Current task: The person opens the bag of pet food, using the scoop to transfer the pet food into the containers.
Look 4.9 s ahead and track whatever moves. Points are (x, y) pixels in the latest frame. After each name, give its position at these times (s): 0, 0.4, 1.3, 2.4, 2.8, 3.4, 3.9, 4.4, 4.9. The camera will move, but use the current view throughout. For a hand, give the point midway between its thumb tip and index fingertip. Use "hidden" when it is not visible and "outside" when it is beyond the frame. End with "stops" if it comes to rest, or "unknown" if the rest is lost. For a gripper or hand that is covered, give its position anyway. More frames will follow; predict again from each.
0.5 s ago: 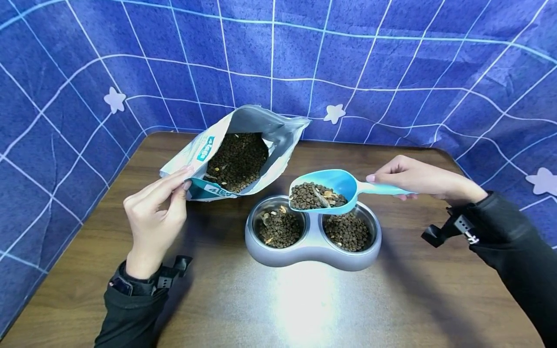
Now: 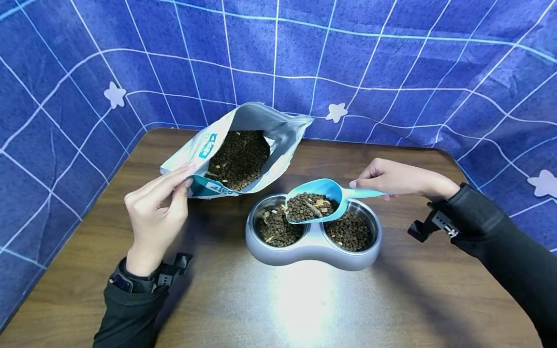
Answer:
light blue plastic scoop: (327, 200) (324, 202) (319, 199) (332, 199) (355, 194) (394, 207) (392, 206) (398, 205) (411, 208)
right hand: (352, 193) (348, 193) (340, 188) (358, 193) (385, 190) (425, 201) (419, 197) (423, 195) (436, 198)

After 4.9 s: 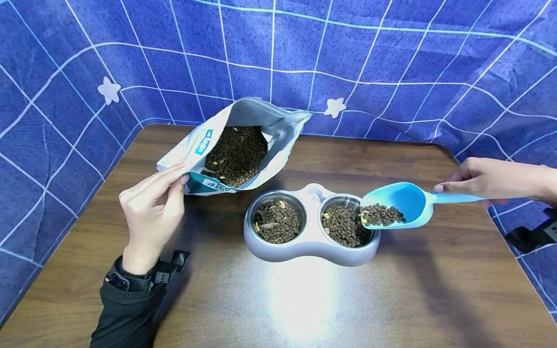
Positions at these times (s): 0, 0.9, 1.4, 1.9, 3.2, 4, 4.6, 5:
light blue plastic scoop: (410, 204) (381, 194) (342, 190) (325, 189) (309, 185) (376, 180) (393, 193) (407, 186)
right hand: (434, 194) (411, 189) (370, 179) (343, 176) (338, 173) (402, 189) (417, 201) (416, 205)

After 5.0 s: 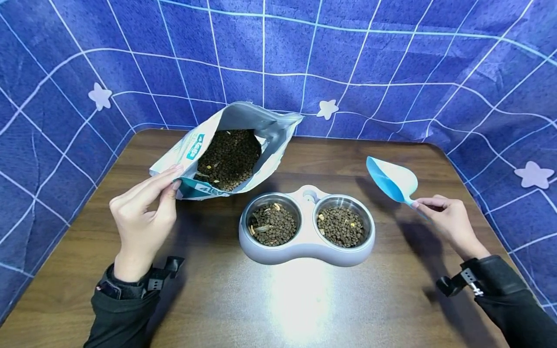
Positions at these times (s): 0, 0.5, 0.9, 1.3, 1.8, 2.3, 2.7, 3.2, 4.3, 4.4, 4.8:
light blue plastic scoop: (399, 186) (390, 194) (385, 199) (382, 202) (381, 204) (378, 210) stops
left hand: (172, 174) (172, 174) (171, 173) (171, 174) (171, 174) (171, 174) (168, 174) (182, 167) (158, 155) (158, 154) (163, 147)
right hand: (408, 203) (399, 213) (396, 217) (390, 225) (390, 223) (383, 157) (299, 124) (277, 122) (275, 117) (269, 119) (255, 126)

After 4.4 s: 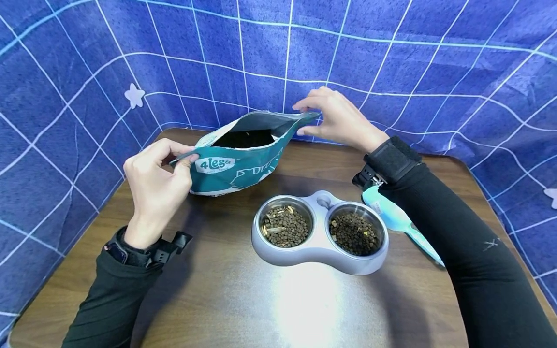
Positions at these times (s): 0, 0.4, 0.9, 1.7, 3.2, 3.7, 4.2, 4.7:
teal and white pet food bag: (241, 156) (240, 156) (238, 159) (237, 158) (237, 157) (238, 154) (236, 151) (231, 144)
left hand: (185, 150) (190, 144) (207, 143) (201, 141) (219, 139) (197, 144) (190, 141) (171, 135)
right hand: (289, 123) (276, 129) (274, 125) (254, 134) (258, 130) (275, 121) (278, 111) (285, 100)

